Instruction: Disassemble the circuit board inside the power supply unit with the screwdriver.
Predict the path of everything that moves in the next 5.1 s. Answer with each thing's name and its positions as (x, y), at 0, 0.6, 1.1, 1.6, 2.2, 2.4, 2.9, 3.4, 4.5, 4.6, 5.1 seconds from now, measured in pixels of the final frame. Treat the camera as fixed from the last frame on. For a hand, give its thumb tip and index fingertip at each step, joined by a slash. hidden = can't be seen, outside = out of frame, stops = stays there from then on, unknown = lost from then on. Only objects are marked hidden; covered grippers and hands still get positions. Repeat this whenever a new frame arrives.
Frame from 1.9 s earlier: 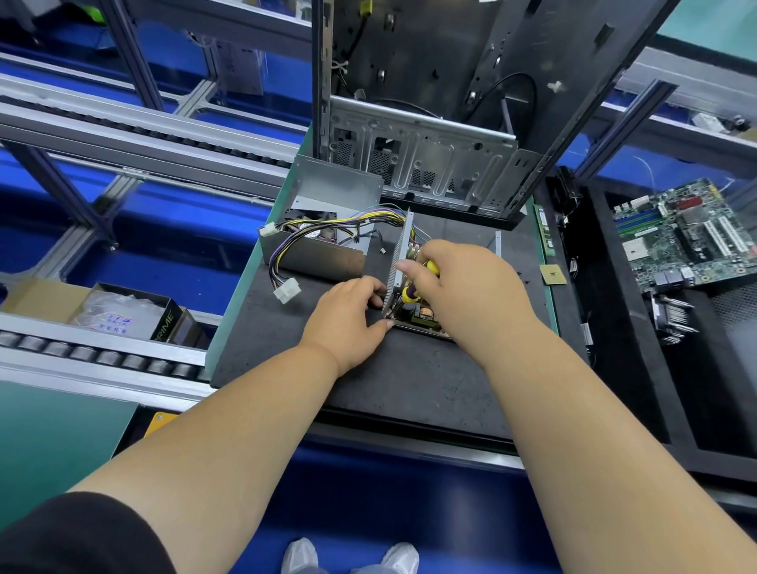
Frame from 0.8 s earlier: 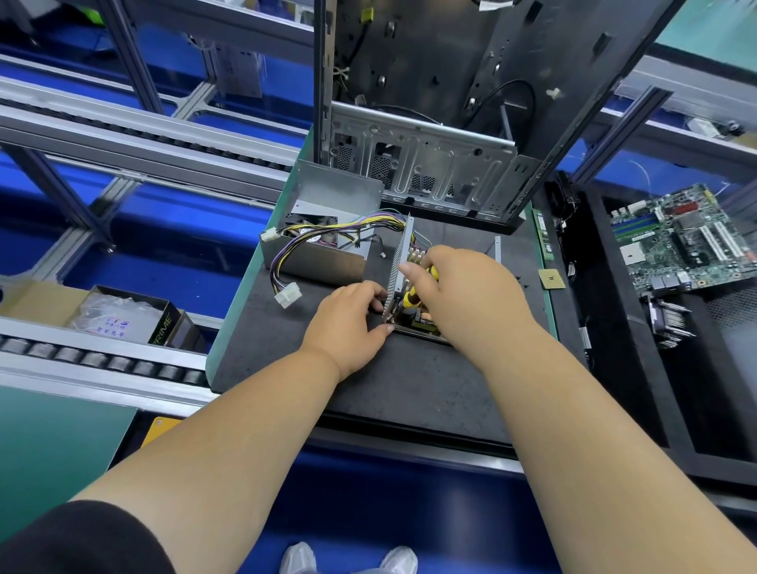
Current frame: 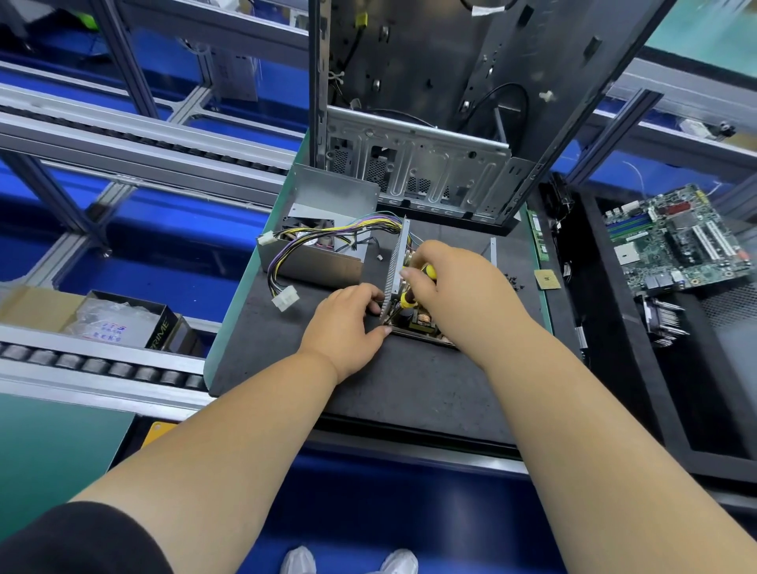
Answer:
right hand: (403, 262)/(416, 265) (397, 264)/(414, 275) (408, 296)/(401, 289) (416, 284)/(416, 272) (407, 267)/(420, 250) (418, 278)/(415, 258) (411, 275)/(421, 259) (409, 277)/(415, 264) (417, 283)/(415, 265) (420, 290)/(414, 272) (420, 294)/(412, 282)

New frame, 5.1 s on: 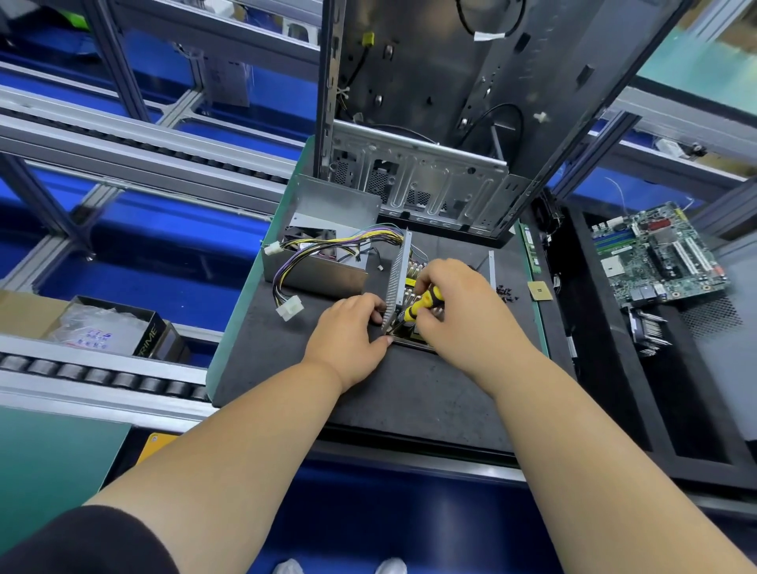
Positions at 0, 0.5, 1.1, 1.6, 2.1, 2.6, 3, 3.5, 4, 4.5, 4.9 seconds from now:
yellow and black screwdriver: (418, 308) (415, 304) (421, 299) (424, 293) (489, 259) (591, 212) (658, 226) (659, 242) (655, 247) (638, 226) (553, 223)
small screw: hidden hidden hidden hidden (391, 297) (483, 239) (549, 245) (530, 294) hidden hidden hidden
left hand: (390, 336)/(384, 311) (390, 338)/(385, 313) (381, 343)/(379, 314) (386, 348)/(380, 338) (390, 303)/(392, 289) (474, 237)/(493, 234) (538, 247)/(550, 247) (525, 284)/(525, 287) (525, 283)/(525, 283) (451, 256)/(454, 247) (398, 275)/(399, 266)
right hand: (426, 306)/(419, 294) (413, 296)/(417, 281) (418, 291)/(416, 280) (414, 284)/(424, 278) (486, 238)/(498, 246) (620, 181)/(622, 200) (683, 199)/(686, 217) (676, 223)/(678, 237) (673, 227)/(674, 241) (641, 209)/(644, 213) (546, 229)/(542, 226)

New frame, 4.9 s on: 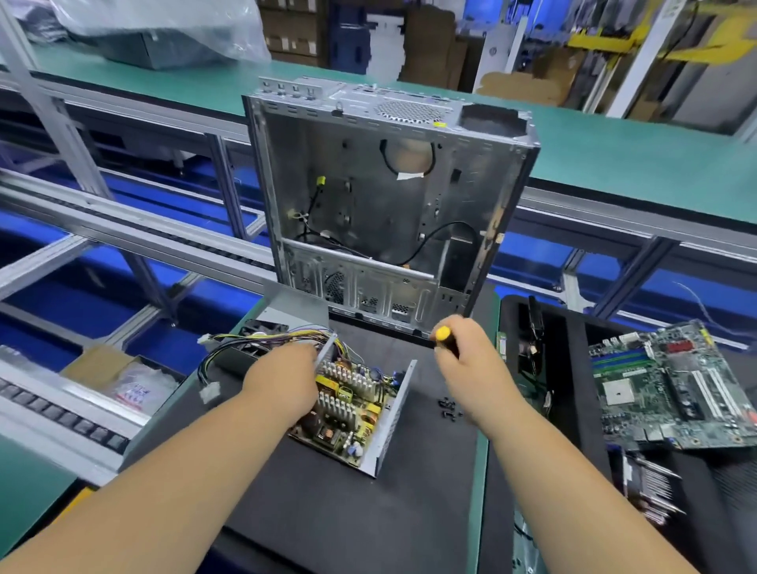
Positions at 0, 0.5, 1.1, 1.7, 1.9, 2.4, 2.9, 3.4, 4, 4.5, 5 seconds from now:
yellow and black screwdriver: (446, 340) (412, 393) (398, 399) (375, 437) (365, 428) (390, 348) (425, 375) (408, 418) (391, 389) (380, 346) (427, 363)
open power supply unit with circuit board and wires: (349, 406) (335, 407) (332, 405) (351, 401) (353, 400) (358, 402) (376, 416) (372, 421) (366, 420) (360, 400) (352, 385)
grey metal cover with fan: (266, 337) (283, 325) (277, 339) (264, 328) stops
left hand: (305, 374)/(309, 366) (298, 336)/(295, 314) (290, 317)/(295, 307) (326, 350)/(340, 335) (323, 361)/(341, 339) (319, 377)/(303, 335) (312, 387)/(311, 379) (322, 369)/(327, 360) (330, 362)/(338, 336) (324, 346)/(326, 314) (360, 437)/(372, 393)
right hand: (441, 345)/(431, 342) (408, 410)/(408, 399) (409, 409)/(406, 406) (367, 442)/(379, 437) (339, 440)/(370, 437) (389, 357)/(390, 354) (410, 381)/(432, 385) (406, 431)/(422, 433) (372, 407)/(397, 403) (365, 368)/(385, 353) (422, 346)/(427, 360)

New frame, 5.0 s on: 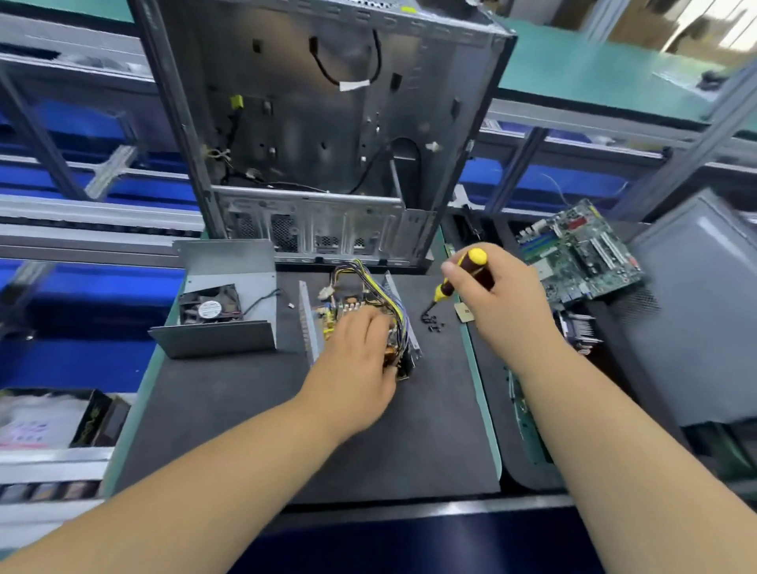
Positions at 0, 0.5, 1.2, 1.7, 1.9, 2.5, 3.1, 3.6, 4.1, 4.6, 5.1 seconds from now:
yellow and black screwdriver: (453, 282) (462, 351) (441, 360) (435, 357) (434, 352) (430, 359) (430, 362) (432, 358) (432, 363) (429, 364) (432, 359)
left hand: (386, 372)/(384, 328) (396, 378)/(380, 326) (394, 366)/(381, 325) (391, 365)/(380, 326) (392, 366)/(379, 326) (403, 378)/(380, 324) stops
right hand: (446, 266)/(450, 279) (459, 341)/(464, 347) (433, 357)/(443, 354) (422, 365)/(431, 359) (423, 355)/(431, 350) (416, 343)/(433, 341) (425, 361)/(426, 349) (419, 354)/(437, 343) (419, 343)/(442, 339) (426, 363)/(429, 358) (417, 357)/(437, 349)

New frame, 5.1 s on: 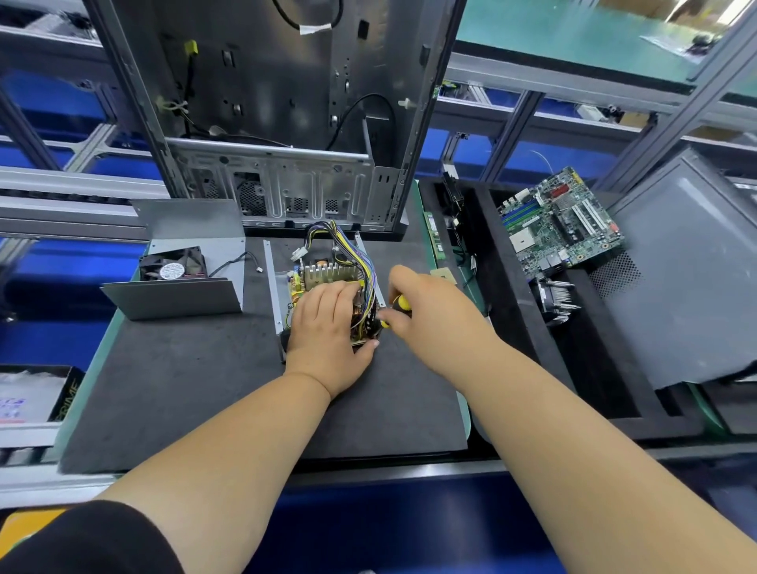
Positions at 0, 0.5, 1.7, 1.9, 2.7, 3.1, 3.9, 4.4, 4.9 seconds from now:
yellow and black screwdriver: (394, 312) (394, 306) (398, 312) (391, 317) (394, 306) (392, 309) (391, 305) (399, 310) (435, 311)
left hand: (372, 342)/(349, 286) (371, 341)/(348, 285) (369, 340)/(349, 286) (371, 344)/(349, 287) (371, 345)/(348, 288) (371, 345)/(348, 288) (371, 345)/(349, 288) (374, 350)/(350, 275) (363, 356)/(357, 328)
right hand: (378, 310)/(398, 301) (372, 303)/(406, 291) (376, 306)/(401, 302) (381, 303)/(398, 299) (394, 302)/(397, 288) (380, 292)/(396, 291) (394, 305)/(390, 278) (392, 297)/(402, 289) (434, 297)/(442, 300)

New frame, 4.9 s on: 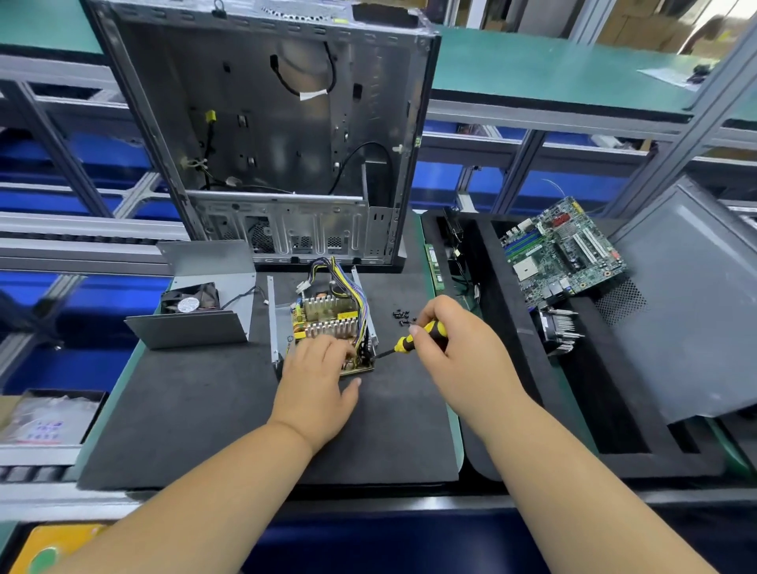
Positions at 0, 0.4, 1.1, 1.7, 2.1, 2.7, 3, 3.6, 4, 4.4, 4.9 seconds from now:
yellow and black screwdriver: (413, 341) (396, 363) (385, 358) (384, 360) (383, 358) (388, 354) (415, 328) (505, 303) (501, 292) (489, 288) (457, 281)
small screw: hidden hidden hidden hidden hidden hidden (366, 344) (411, 311) hidden hidden hidden
left hand: (355, 384)/(350, 357) (348, 385)/(357, 366) (343, 376)/(345, 370) (343, 379)/(344, 372) (346, 378)/(347, 374) (357, 381)/(345, 368) (365, 351)/(357, 335) (403, 308)/(411, 308) (399, 294)/(403, 299) (393, 310)/(391, 310) (363, 274)/(366, 276)
right hand: (412, 327)/(419, 331) (392, 359)/(402, 359) (385, 356)/(394, 356) (386, 356)/(394, 355) (384, 357)/(391, 355) (389, 348)/(396, 350) (426, 315)/(430, 324) (529, 302)/(522, 314) (524, 289)/(516, 302) (509, 285)/(505, 297) (478, 272)/(477, 283)

